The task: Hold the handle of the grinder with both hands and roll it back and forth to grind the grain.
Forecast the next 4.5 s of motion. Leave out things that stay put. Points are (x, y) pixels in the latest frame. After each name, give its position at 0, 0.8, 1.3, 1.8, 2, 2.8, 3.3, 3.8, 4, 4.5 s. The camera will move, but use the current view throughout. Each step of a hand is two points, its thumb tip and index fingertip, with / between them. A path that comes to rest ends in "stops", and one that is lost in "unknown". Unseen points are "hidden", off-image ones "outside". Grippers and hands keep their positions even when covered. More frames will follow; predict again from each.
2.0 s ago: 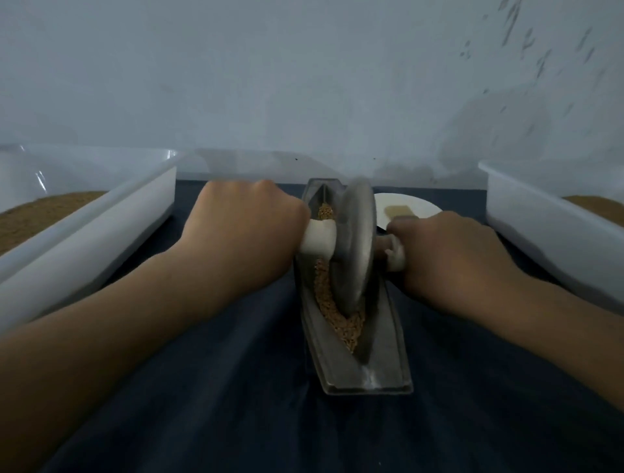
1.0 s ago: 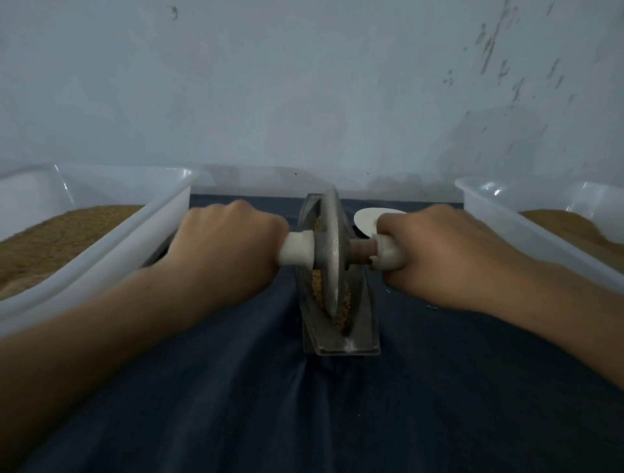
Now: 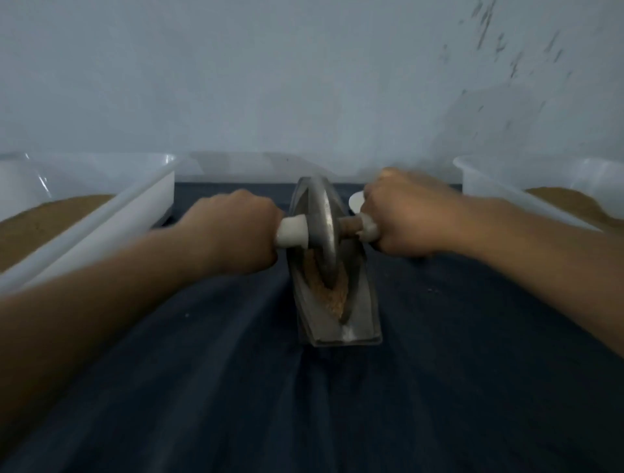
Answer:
metal grinding wheel with wooden handles: (323, 230) (335, 237) (322, 203) (325, 205) (329, 209) (336, 232) (312, 196) (323, 199) stops
left hand: (271, 250)/(267, 241) (271, 245)/(266, 240) (277, 207)/(275, 202) (277, 210)/(273, 208) (279, 203)/(277, 201) (270, 231)/(269, 222) (276, 203)/(270, 202) (277, 206)/(273, 199) (279, 205)/(276, 198) (278, 201)/(275, 194)
right hand: (376, 234)/(385, 231) (376, 246)/(398, 241) (353, 207)/(364, 206) (358, 211)/(366, 207) (361, 214)/(366, 212) (380, 243)/(394, 238) (358, 194)/(356, 189) (360, 204)/(369, 200) (359, 204)/(366, 201) (361, 210)/(369, 206)

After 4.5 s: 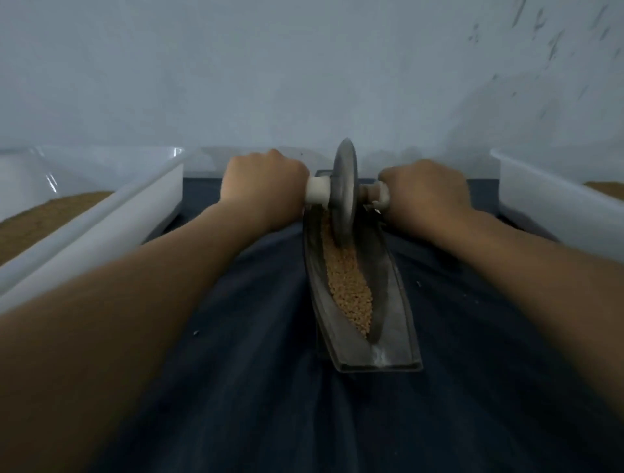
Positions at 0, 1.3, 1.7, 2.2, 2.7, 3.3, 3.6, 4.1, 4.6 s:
metal grinding wheel with wooden handles: (344, 192) (337, 190) (363, 242) (347, 218) (351, 199) (338, 190) (346, 233) (347, 216) (339, 190)
left hand: (293, 198)/(290, 191) (295, 201)/(291, 192) (273, 243)/(276, 230) (288, 213)/(291, 209) (290, 189)/(292, 187) (290, 190)/(291, 186) (267, 240)/(269, 238) (285, 213)/(287, 213) (293, 191)/(295, 187)
right hand: (386, 208)/(395, 204) (376, 195)/(386, 196) (423, 259)/(431, 243) (399, 227)/(408, 223) (386, 210)/(394, 210) (385, 201)/(386, 196) (416, 231)/(422, 232) (404, 225)/(411, 224) (381, 201)/(385, 200)

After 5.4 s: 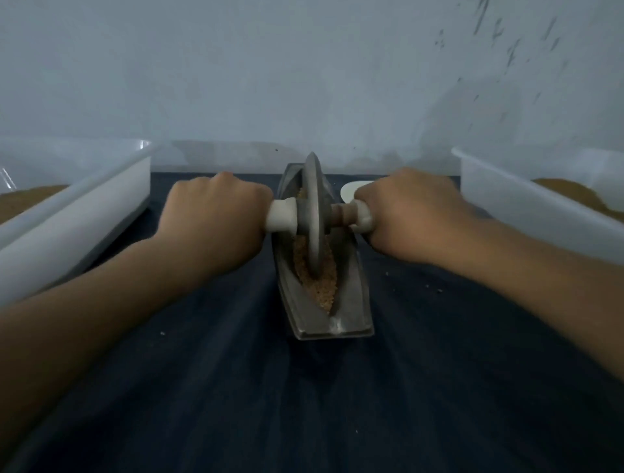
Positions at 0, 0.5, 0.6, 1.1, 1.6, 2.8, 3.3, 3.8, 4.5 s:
metal grinding wheel with wooden handles: (313, 216) (320, 193) (320, 210) (321, 190) (306, 185) (312, 181) (316, 200) (326, 224) (324, 211)
left hand: (252, 212)/(250, 212) (265, 186)/(266, 181) (258, 203)/(260, 199) (264, 182)/(265, 178) (261, 194)/(259, 189) (258, 186)/(257, 180) (247, 199)/(249, 197) (241, 229)/(242, 224) (252, 211)/(252, 209)
right hand: (368, 220)/(375, 217) (357, 208)/(363, 210) (368, 219)/(376, 218) (357, 208)/(360, 209) (348, 193)/(354, 192) (350, 198)/(352, 194) (362, 206)/(366, 207) (383, 236)/(389, 232) (370, 222)/(382, 216)

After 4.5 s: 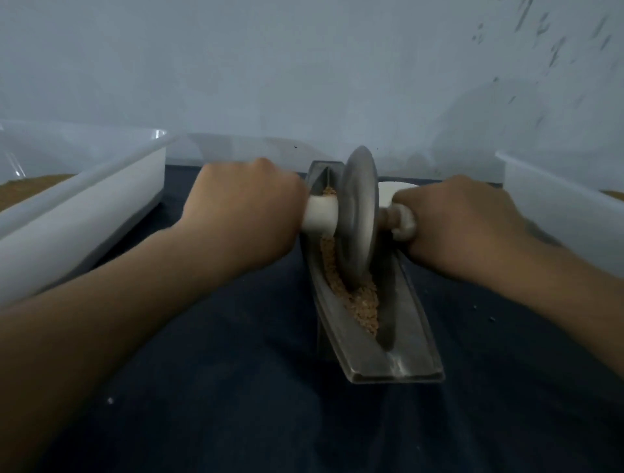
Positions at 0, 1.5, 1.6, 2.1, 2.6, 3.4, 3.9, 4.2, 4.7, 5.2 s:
metal grinding wheel with wooden handles: (357, 216) (335, 185) (343, 210) (330, 183) (344, 181) (340, 211) (327, 181) (361, 224) (357, 223) (344, 204)
left hand: (275, 212)/(275, 210) (284, 181)/(280, 181) (277, 213)/(274, 214) (283, 182)/(278, 182) (285, 178)/(283, 173) (280, 215)/(276, 213) (284, 191)/(282, 187) (266, 226)/(267, 221) (270, 223)/(271, 220) (277, 201)/(274, 199)
right hand: (408, 231)/(424, 225) (376, 193)/(388, 188) (397, 223)/(405, 219) (376, 184)/(381, 178) (381, 190)/(390, 188) (404, 219)/(403, 215) (377, 181)/(377, 179) (420, 247)/(433, 235) (410, 238)/(423, 232) (391, 211)/(398, 207)

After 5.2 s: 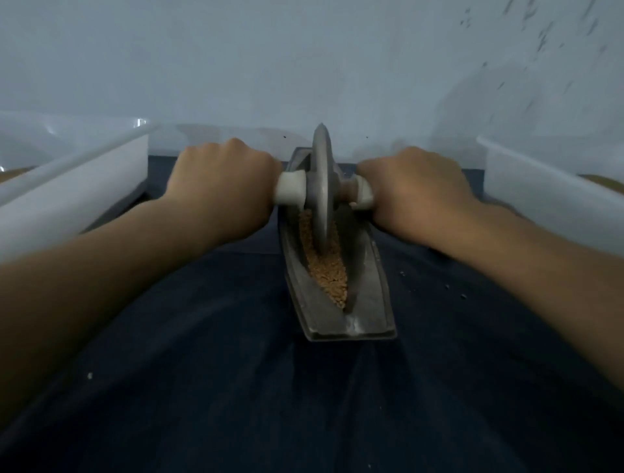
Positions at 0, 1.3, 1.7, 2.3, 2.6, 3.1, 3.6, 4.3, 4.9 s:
metal grinding wheel with wooden handles: (323, 189) (329, 205) (316, 163) (312, 164) (337, 210) (335, 208) (321, 193) (339, 207) (338, 208)
left hand: (257, 188)/(253, 186) (256, 204)/(256, 200) (262, 164)/(263, 160) (266, 172)/(261, 169) (245, 211)/(244, 205) (256, 212)/(252, 206) (257, 197)/(255, 197) (248, 209)/(247, 203) (250, 212)/(253, 205)
right hand: (370, 196)/(376, 192) (382, 215)/(391, 210) (358, 166)/(356, 163) (356, 161)/(354, 161) (396, 227)/(401, 215) (390, 223)/(397, 213) (377, 201)/(375, 198) (389, 220)/(398, 212) (394, 222)/(402, 211)

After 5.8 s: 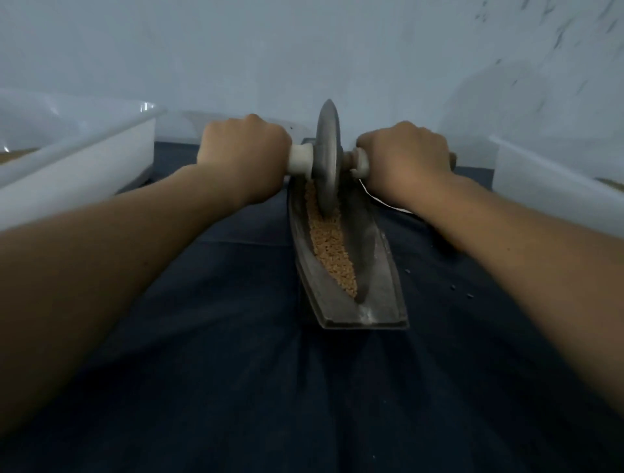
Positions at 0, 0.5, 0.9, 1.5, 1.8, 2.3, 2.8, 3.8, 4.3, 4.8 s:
metal grinding wheel with wooden handles: (328, 160) (333, 170) (352, 197) (345, 200) (323, 156) (327, 163) (329, 176) (337, 203) (323, 180) (335, 165)
left hand: (273, 165)/(267, 156) (261, 177)/(256, 171) (258, 194)/(260, 186) (265, 199)/(265, 192) (275, 165)/(275, 159) (273, 164)/(272, 161) (273, 174)/(272, 171) (263, 207)/(256, 200) (282, 185)/(261, 187) (279, 161)/(270, 156)
right hand: (368, 168)/(365, 166) (378, 181)/(384, 180) (401, 215)/(408, 212) (404, 220)/(413, 214) (366, 160)/(363, 154) (366, 172)/(371, 171) (376, 184)/(379, 178) (403, 210)/(410, 203) (379, 181)/(374, 172) (372, 178)/(382, 174)

